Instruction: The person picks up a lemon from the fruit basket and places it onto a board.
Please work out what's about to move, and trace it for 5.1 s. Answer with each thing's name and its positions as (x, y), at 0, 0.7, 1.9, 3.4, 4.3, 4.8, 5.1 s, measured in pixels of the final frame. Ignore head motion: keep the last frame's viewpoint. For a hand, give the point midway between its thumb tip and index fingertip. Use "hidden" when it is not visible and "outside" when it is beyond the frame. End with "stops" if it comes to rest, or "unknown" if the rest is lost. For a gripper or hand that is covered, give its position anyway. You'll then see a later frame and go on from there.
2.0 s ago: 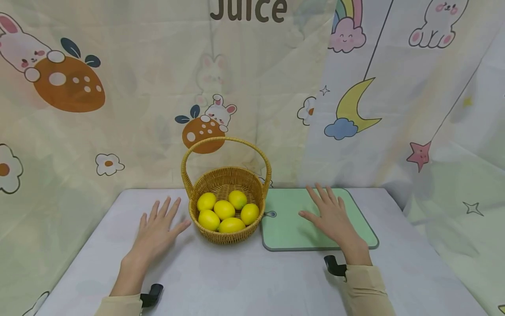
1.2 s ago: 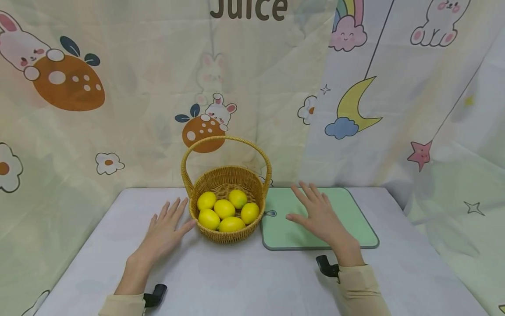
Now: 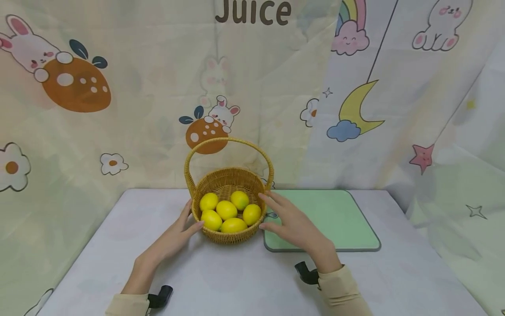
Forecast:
yellow lemon: (252, 214) (252, 214) (246, 214) (254, 203) (282, 199) stops
right hand: (261, 211) (244, 210) (247, 213) (255, 204) (283, 200) stops

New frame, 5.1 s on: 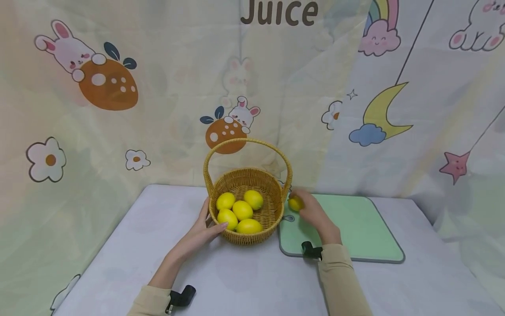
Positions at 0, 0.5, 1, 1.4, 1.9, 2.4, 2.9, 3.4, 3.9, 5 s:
yellow lemon: (296, 203) (298, 202) (304, 193) stops
yellow lemon: (249, 226) (249, 226) (249, 226) (249, 226) (249, 226) (249, 226) (247, 227) (245, 225) (247, 224) (275, 209)
right hand: (299, 204) (299, 201) (301, 193) (302, 189) (287, 193) (256, 213) (250, 227) (245, 226) (248, 225) (275, 215)

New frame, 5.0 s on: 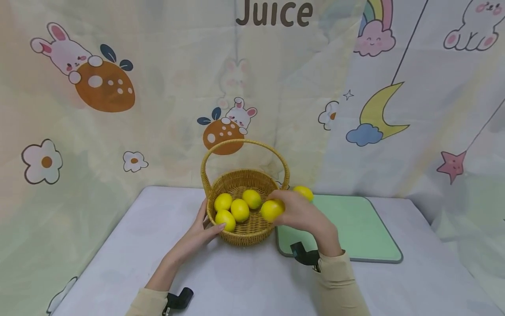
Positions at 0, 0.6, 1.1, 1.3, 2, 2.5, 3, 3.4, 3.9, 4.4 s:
yellow lemon: (272, 210) (300, 203) stops
right hand: (272, 215) (300, 208) (302, 207) (301, 207) (303, 204) (301, 200) (293, 197) (274, 202) (250, 216) (235, 220)

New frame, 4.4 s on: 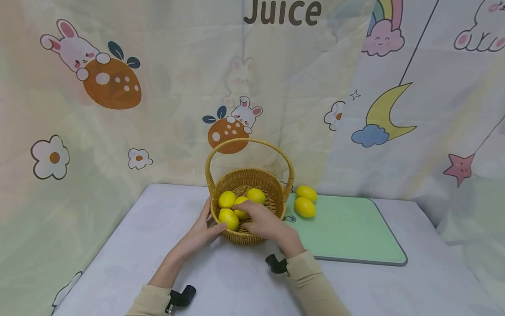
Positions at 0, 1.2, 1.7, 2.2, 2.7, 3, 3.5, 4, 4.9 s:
yellow lemon: (229, 219) (239, 223) (245, 218) (265, 210) (286, 211) (299, 216) (302, 229) (305, 226) (298, 242)
right hand: (239, 219) (236, 226) (245, 220) (262, 212) (283, 212) (297, 219) (303, 227) (306, 224) (294, 215)

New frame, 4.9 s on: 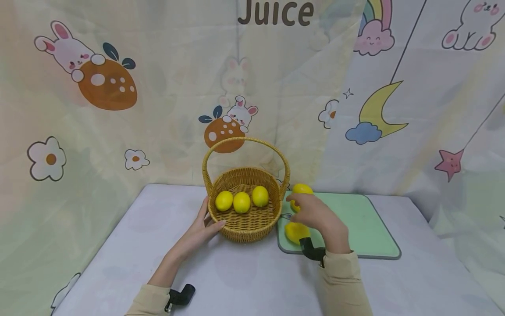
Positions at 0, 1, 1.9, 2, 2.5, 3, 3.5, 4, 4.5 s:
greenish yellow lemon: (260, 197) (257, 198) (257, 205) (257, 205) (258, 205) (277, 199) (311, 193) (324, 206) (322, 205)
right hand: (290, 212) (255, 199) (256, 204) (255, 206) (259, 208) (278, 203) (313, 197) (327, 204) (327, 204)

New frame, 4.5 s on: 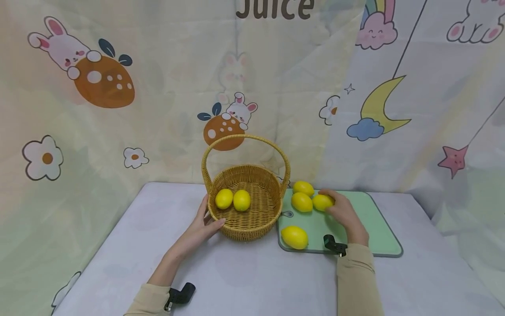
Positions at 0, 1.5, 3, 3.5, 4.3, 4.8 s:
greenish yellow lemon: (323, 203) (326, 213) stops
yellow lemon: (241, 200) (241, 200) (241, 200) (241, 201) (244, 209) (246, 213)
right hand: (327, 202) (330, 203) (257, 200) (241, 201) (242, 208) (246, 213)

